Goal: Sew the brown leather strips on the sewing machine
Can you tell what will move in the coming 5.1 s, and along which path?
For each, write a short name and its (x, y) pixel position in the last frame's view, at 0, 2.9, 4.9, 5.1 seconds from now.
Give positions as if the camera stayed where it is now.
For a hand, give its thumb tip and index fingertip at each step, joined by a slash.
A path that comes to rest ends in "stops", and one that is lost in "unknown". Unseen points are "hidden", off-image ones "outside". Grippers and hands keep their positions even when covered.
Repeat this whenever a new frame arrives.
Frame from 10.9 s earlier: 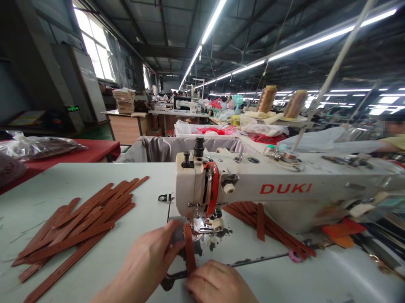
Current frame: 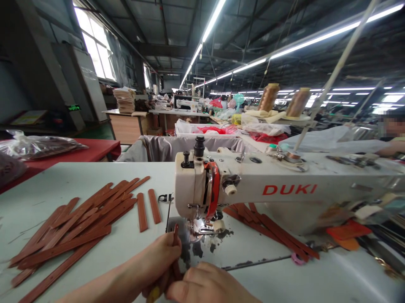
short brown leather strip: (177, 255) (161, 232) (139, 216) (139, 216)
long brown leather strip: hidden hidden (170, 276) (148, 261)
left hand: (183, 260)/(181, 259) (146, 255)/(174, 230) (184, 268)/(181, 256) unknown

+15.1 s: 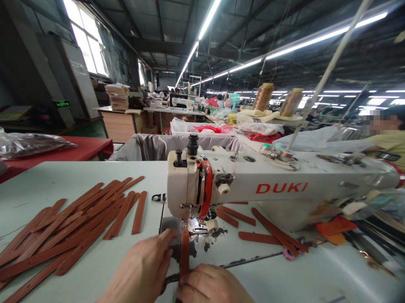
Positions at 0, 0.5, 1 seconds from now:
left hand: (167, 254)/(180, 242) (178, 257)/(198, 243) (177, 256)/(192, 238)
right hand: (178, 290)/(180, 295) (188, 269)/(181, 271) (248, 244)/(231, 242)

